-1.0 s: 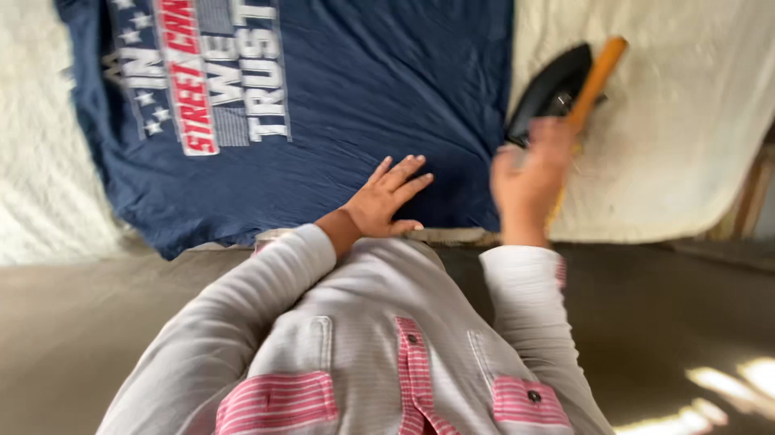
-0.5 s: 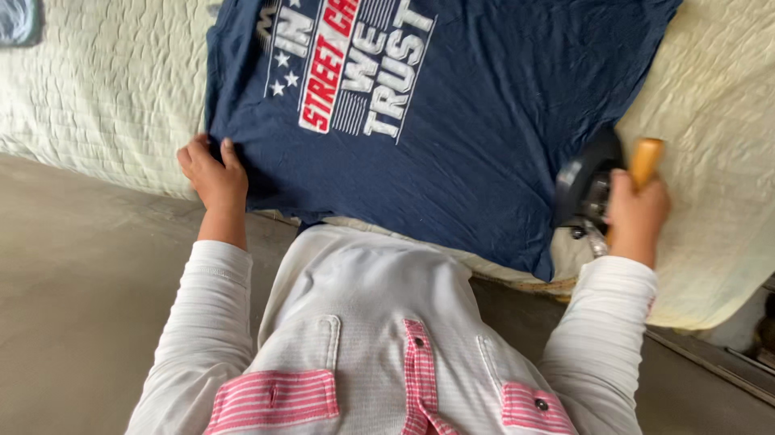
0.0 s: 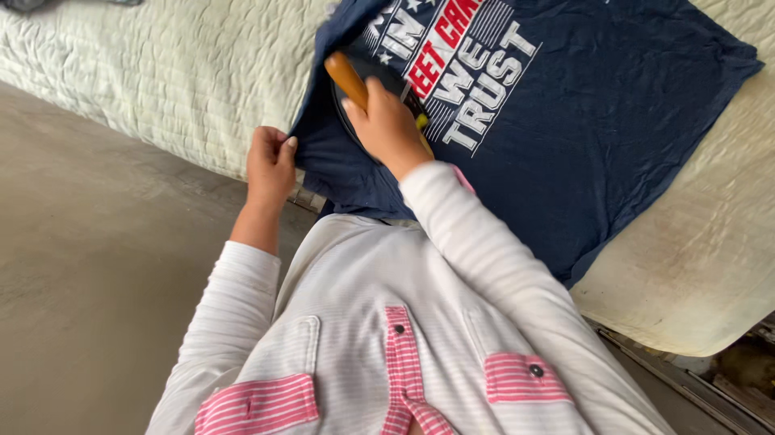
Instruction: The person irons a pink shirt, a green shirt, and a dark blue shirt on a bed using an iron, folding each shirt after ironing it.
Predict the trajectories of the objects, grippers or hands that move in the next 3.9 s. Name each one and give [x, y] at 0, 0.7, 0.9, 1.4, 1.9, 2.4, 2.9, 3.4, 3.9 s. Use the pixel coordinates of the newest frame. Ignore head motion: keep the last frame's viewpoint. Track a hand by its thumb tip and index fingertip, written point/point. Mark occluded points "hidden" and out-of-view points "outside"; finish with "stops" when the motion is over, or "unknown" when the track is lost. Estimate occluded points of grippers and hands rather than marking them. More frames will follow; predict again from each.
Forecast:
black iron with wooden handle: [373, 99] [605, 259] [499, 223] [587, 155] [538, 139] outside [525, 61] [712, 185] [754, 217]
dark blue printed T-shirt: [515, 121] [490, 130] [502, 132] [497, 113] [500, 97] [521, 73] [483, 106] stops
left hand: [293, 140]/[284, 141] [316, 185]/[309, 182] [297, 184]/[296, 186] [320, 182]/[308, 186] [291, 164]/[297, 172] [265, 182]/[272, 194] [283, 240]/[281, 253] [290, 208]/[285, 197] [293, 171]/[282, 187]
right hand: [345, 107]/[365, 92] [621, 244]/[616, 256] [495, 223]/[497, 220] [585, 131]/[585, 145] [542, 137]/[550, 140] outside [526, 56]/[532, 52] [721, 188]/[750, 190] [720, 224]/[750, 236]

